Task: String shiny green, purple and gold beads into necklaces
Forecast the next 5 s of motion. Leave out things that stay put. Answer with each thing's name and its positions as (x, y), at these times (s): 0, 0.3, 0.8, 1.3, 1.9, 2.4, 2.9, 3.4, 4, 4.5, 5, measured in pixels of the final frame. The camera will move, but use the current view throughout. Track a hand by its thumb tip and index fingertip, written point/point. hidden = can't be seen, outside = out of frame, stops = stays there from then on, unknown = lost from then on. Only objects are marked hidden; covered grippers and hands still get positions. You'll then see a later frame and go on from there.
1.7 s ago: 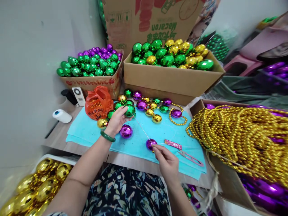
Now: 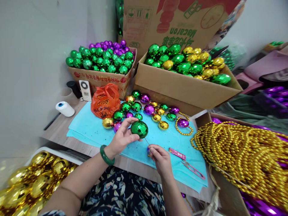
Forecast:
large green faceted bead: (140, 130) (140, 130) (140, 130) (141, 132) (141, 132) (139, 130) (143, 140) (136, 134) (127, 125) (136, 140) (143, 153)
left hand: (141, 137)/(137, 121) (140, 136)/(138, 121) (140, 135)/(138, 121) (142, 140)/(139, 122) (141, 141)/(138, 123) (140, 139)/(136, 121) (145, 154)/(144, 130) (135, 139)/(136, 123) (124, 124)/(126, 119) (135, 153)/(137, 127) (139, 165)/(146, 138)
right hand: (150, 148)/(148, 147) (150, 148)/(148, 147) (150, 148)/(148, 147) (150, 148)/(149, 147) (149, 148)/(147, 147) (149, 148)/(148, 147) (150, 148)/(149, 148) (148, 149)/(147, 149) (153, 152)/(149, 149) (152, 149)/(150, 148) (144, 143)/(143, 145)

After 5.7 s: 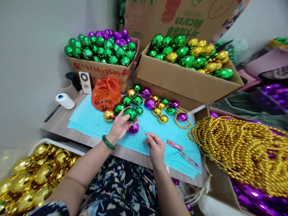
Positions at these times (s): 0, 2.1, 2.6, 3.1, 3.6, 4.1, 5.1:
large green faceted bead: (130, 114) (145, 149) (145, 147) (144, 143) (135, 130) (132, 128) (124, 111)
left hand: (130, 115)/(130, 109) (144, 162)/(155, 141) (142, 161)/(151, 139) (142, 155)/(148, 134) (140, 138)/(138, 121) (136, 133)/(136, 121) (125, 112)/(125, 105)

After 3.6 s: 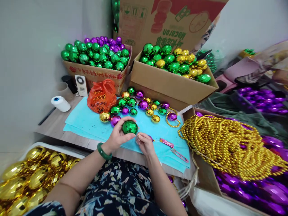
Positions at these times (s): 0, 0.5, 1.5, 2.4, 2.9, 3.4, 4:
large green faceted bead: (130, 128) (127, 126) (120, 111) (133, 106) (139, 103) (129, 106) (121, 106)
long threaded needle: hidden hidden (137, 129) (138, 121) (150, 125) (141, 126) (139, 127)
small green faceted bead: (133, 112) (133, 112) (133, 112) (135, 121) stops
left hand: (134, 135)/(133, 120) (131, 130)/(130, 120) (121, 112)/(120, 106) (138, 114)/(137, 111) (140, 105)/(140, 101) (126, 103)/(127, 101) (116, 102)/(124, 103)
right hand: (138, 135)/(138, 138) (139, 135)/(139, 137) (143, 135)/(142, 134) (151, 129)/(148, 128) (154, 134)/(151, 132) (148, 137)/(146, 135) (146, 137)/(144, 136)

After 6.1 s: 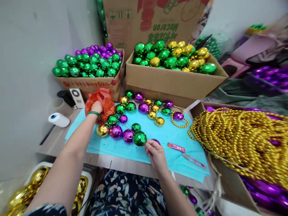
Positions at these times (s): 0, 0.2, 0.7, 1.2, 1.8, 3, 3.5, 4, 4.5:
large green faceted bead: (140, 139) (137, 138) (141, 137) (142, 137) (141, 136) (141, 145) (145, 150) (148, 152) (148, 152)
gold faceted bead: (159, 121) (159, 121) (159, 121) (159, 121) (159, 121) (159, 121) (164, 119) (121, 120) (113, 122)
long threaded needle: (131, 133) (130, 132) (131, 130) (131, 128) (131, 129) (144, 138) (143, 137) (142, 136) (138, 138)
left hand: (103, 103)/(103, 104) (100, 104)/(100, 104) (119, 117)/(122, 116) (119, 117)/(121, 116) (120, 118)/(122, 117) (155, 119)/(156, 118) (165, 123)/(164, 116) (118, 119)/(121, 116) (109, 122)/(113, 116)
right hand: (145, 143)/(145, 143) (144, 143)/(144, 143) (146, 143)/(145, 143) (147, 143)/(146, 143) (147, 143)/(146, 143) (151, 143)/(148, 142) (157, 149)/(153, 149) (156, 153)/(153, 150) (151, 153)/(149, 151)

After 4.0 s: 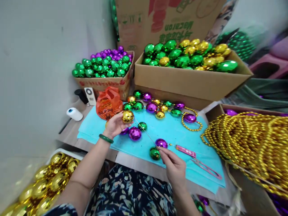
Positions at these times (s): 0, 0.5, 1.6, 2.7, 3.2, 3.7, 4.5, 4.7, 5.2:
gold faceted bead: (128, 117) (121, 118) (145, 140) (127, 144) (149, 136) stops
long threaded needle: (147, 133) (143, 135) (135, 129) (104, 129) (110, 131) (116, 134) (143, 129) (143, 130) (135, 128)
left hand: (124, 115)/(128, 113) (116, 117)/(120, 112) (140, 149)/(143, 129) (113, 133)/(118, 134) unknown
right hand: (160, 151)/(157, 148) (155, 151)/(153, 148) (149, 146)/(148, 146) (126, 142)/(126, 142) (116, 148)/(112, 147) (131, 143)/(129, 144) (151, 144)/(150, 145) (151, 144)/(151, 145) (148, 144)/(148, 145)

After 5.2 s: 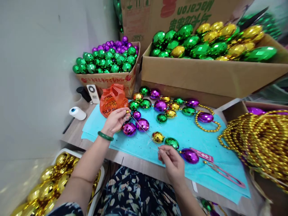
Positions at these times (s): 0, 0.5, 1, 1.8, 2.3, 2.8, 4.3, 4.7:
large purple faceted bead: (143, 125) (143, 125) (143, 125) (143, 125) (151, 116) (135, 108) (154, 134) (158, 135)
long threaded needle: (144, 130) (144, 132) (146, 132) (152, 135) (164, 136) (151, 132) hidden (151, 121)
tiny gold spacer bead: (128, 111) (130, 116) (132, 114) (155, 134) (170, 147) (163, 148) hidden hidden
left hand: (126, 111)/(128, 110) (130, 115)/(130, 113) (132, 114)/(132, 109) (139, 118)/(140, 110) (154, 124)/(153, 111) (129, 104)/(136, 104) (155, 150)/(146, 121) (129, 111)/(131, 113)
right hand: (161, 150)/(160, 150) (159, 149)/(158, 150) (161, 150)/(160, 150) (163, 149)/(162, 149) (172, 150)/(170, 149) (167, 151)/(164, 151) (161, 146)/(161, 148) (162, 144)/(161, 146)

